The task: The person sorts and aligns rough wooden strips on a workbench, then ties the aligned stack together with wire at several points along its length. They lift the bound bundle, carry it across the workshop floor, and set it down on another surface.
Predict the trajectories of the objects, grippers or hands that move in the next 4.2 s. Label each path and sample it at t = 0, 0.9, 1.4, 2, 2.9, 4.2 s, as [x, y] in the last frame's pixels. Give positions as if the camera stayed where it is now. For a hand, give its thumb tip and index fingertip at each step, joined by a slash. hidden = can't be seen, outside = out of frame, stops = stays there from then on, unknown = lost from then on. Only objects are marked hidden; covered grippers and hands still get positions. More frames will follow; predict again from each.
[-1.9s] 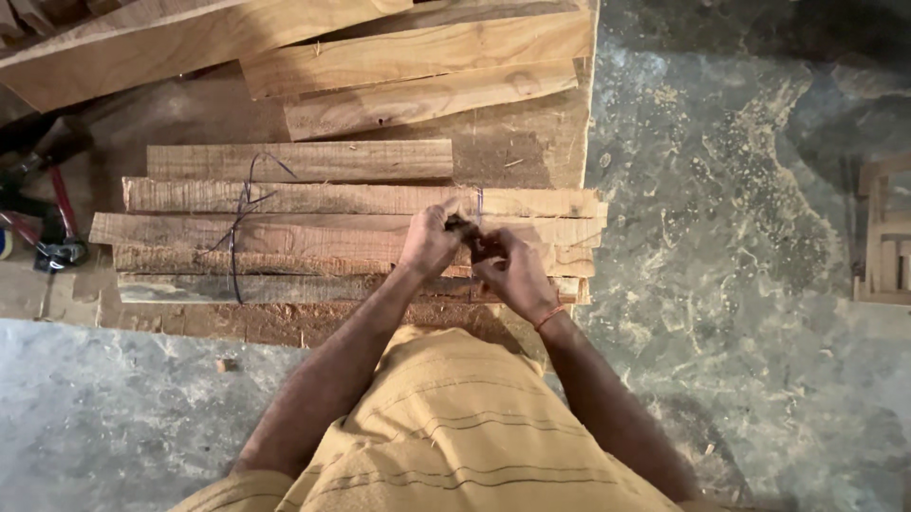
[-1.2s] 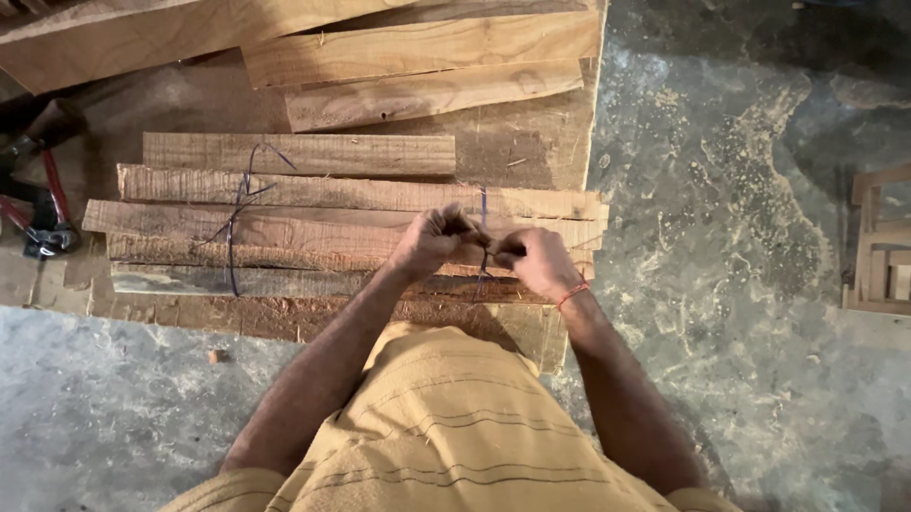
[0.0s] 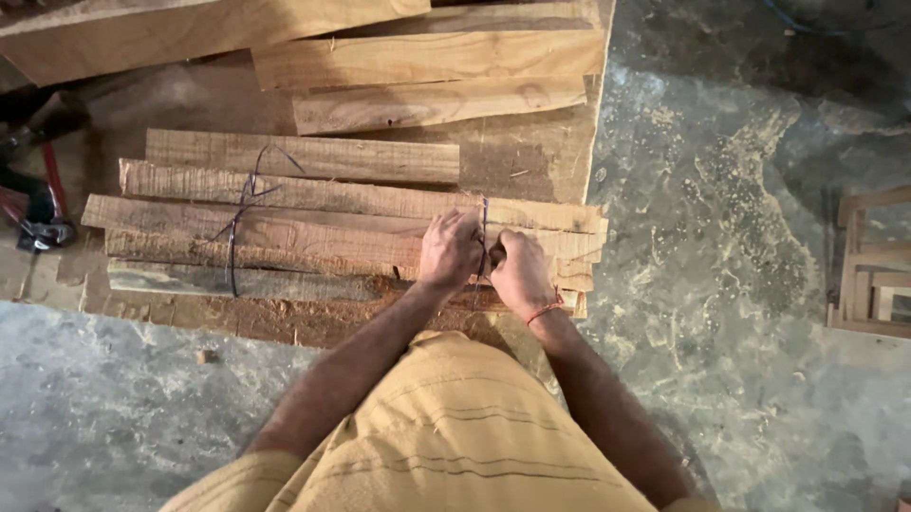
left hand: [479, 243]/[475, 231] [480, 228]/[477, 226] [479, 227]/[476, 223] [479, 231]/[473, 222] [480, 258]/[475, 260] [495, 267]/[491, 254]
right hand: [500, 255]/[501, 253] [494, 239]/[491, 249] [496, 255]/[498, 253] [499, 265]/[479, 248] [497, 279]/[480, 264] [506, 229]/[494, 244]

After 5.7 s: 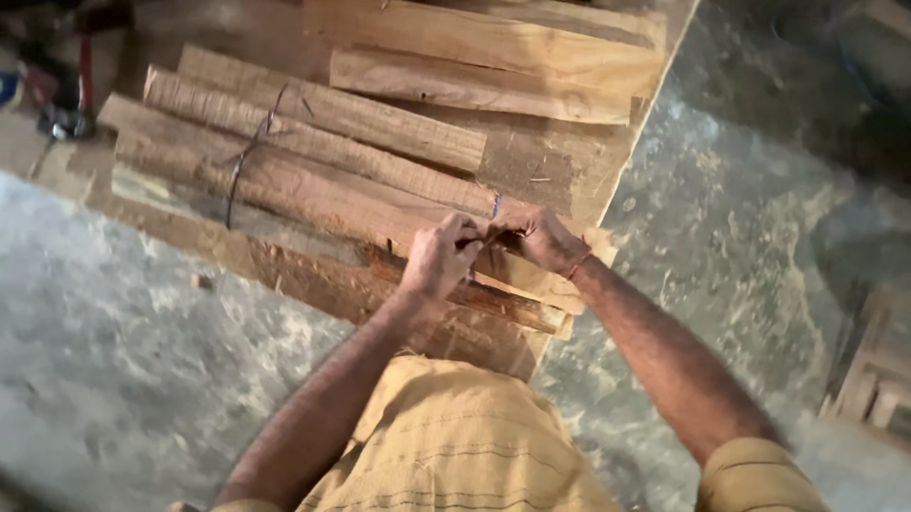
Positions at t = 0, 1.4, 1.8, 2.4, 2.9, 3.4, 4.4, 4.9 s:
left hand: [476, 245]/[472, 231] [489, 238]/[470, 218] [475, 245]/[462, 220] [470, 241]/[469, 224] [476, 248]/[471, 236] [479, 248]/[479, 244] [473, 261]/[480, 253] [468, 234]/[474, 243]
right hand: [493, 239]/[488, 237] [490, 225]/[480, 224] [484, 224]/[480, 221] [486, 236]/[486, 230] [494, 234]/[490, 228] [501, 227]/[497, 222] [503, 228]/[495, 228] [496, 213]/[492, 219]

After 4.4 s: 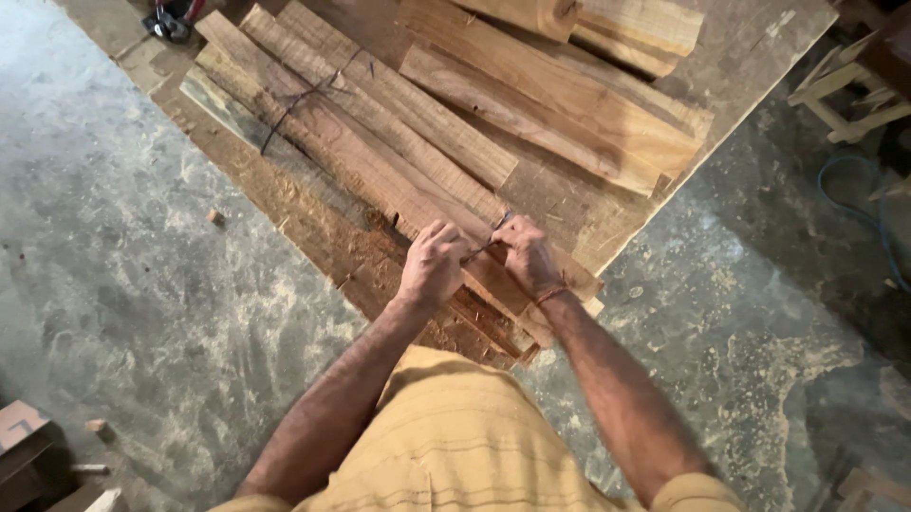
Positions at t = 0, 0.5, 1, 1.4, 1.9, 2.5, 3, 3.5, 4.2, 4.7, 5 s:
wire-tied bundle of wooden strips: [384, 178] [384, 178] [384, 178] [384, 178] [384, 178] [380, 176] [350, 162] [347, 159] [356, 171] [345, 235] [378, 344]
left hand: [456, 257]/[466, 252] [462, 232]/[464, 242] [459, 240]/[474, 231] [442, 293]/[434, 278] [338, 140]/[327, 105] [319, 104]/[313, 68] [299, 114]/[279, 63] [303, 104]/[292, 74] [317, 114]/[322, 88] [333, 164]/[346, 141] [403, 274]/[422, 250]
right hand: [496, 241]/[489, 238] [494, 224]/[489, 228] [488, 219]/[486, 229] [475, 243]/[488, 245] [479, 224]/[493, 215] [481, 218]/[497, 222] [475, 224]/[492, 226] [442, 236]/[457, 254] [470, 228]/[461, 251] [446, 337]/[450, 356] [445, 501]/[454, 509]

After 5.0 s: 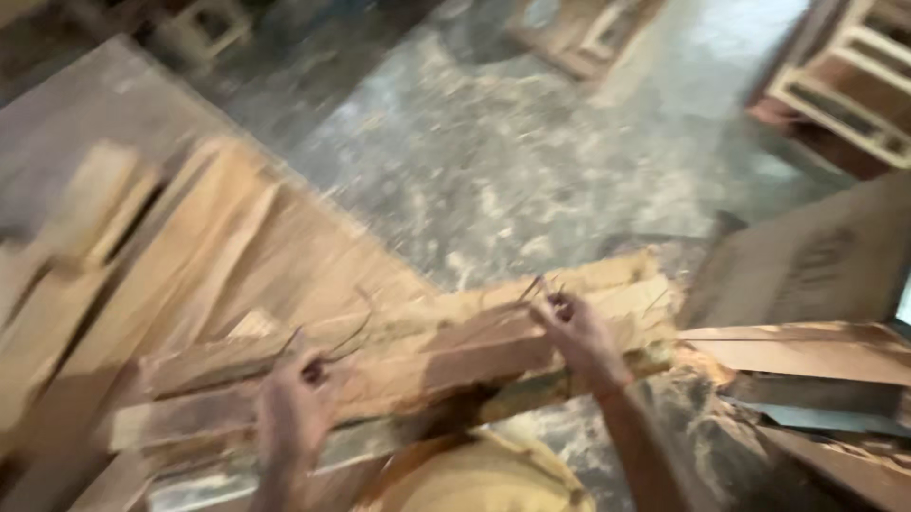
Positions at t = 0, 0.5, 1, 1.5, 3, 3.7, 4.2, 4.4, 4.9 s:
wire-tied bundle of wooden strips: [413, 381] [619, 243] [759, 90] outside outside outside outside outside outside
left hand: [345, 365]/[324, 352] [558, 214]/[540, 208] [722, 59]/[702, 60] outside outside outside outside outside outside
right hand: [534, 306]/[545, 301] [725, 248]/[724, 257] [852, 131]/[837, 148] outside outside outside outside outside outside

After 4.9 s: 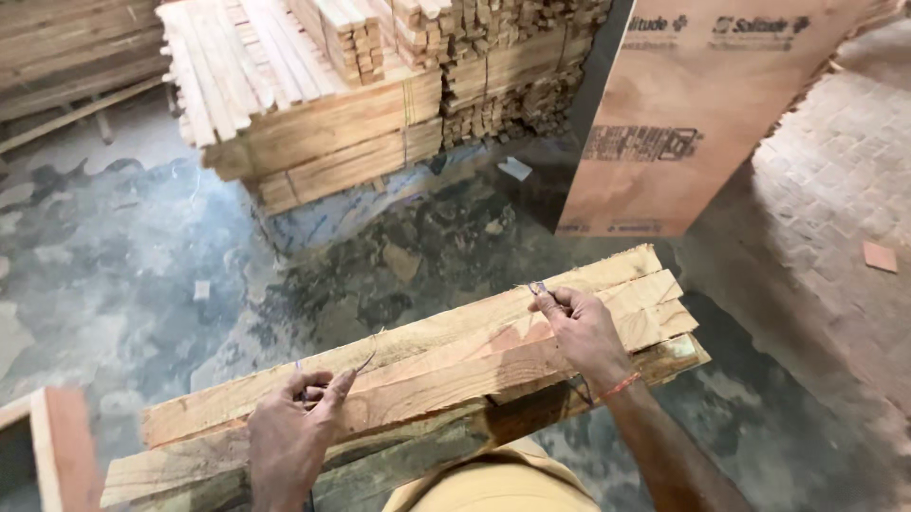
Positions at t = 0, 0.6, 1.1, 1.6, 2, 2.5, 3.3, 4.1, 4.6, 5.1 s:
wire-tied bundle of wooden strips: [413, 381] [445, 35] outside outside outside outside outside outside hidden hidden
left hand: [345, 380]/[325, 383] [404, 56]/[393, 74] outside outside outside outside outside [396, 43]/[350, 49] [351, 204]/[353, 215] [369, 377]/[382, 392]
right hand: [539, 299]/[531, 311] [530, 25]/[525, 39] outside outside outside outside outside [395, 57]/[353, 46] [362, 244]/[366, 260] [381, 428]/[401, 449]

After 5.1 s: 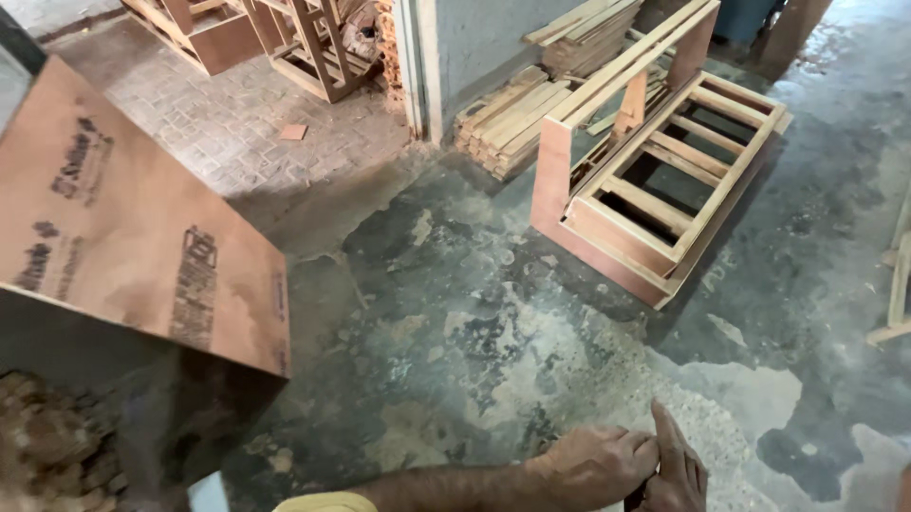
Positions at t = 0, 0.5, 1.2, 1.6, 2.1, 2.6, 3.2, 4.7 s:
left hand: [637, 477]/[643, 457] [844, 344]/[892, 307] outside outside outside outside outside outside
right hand: [638, 468]/[646, 441] [826, 362]/[863, 325] outside outside outside outside outside outside

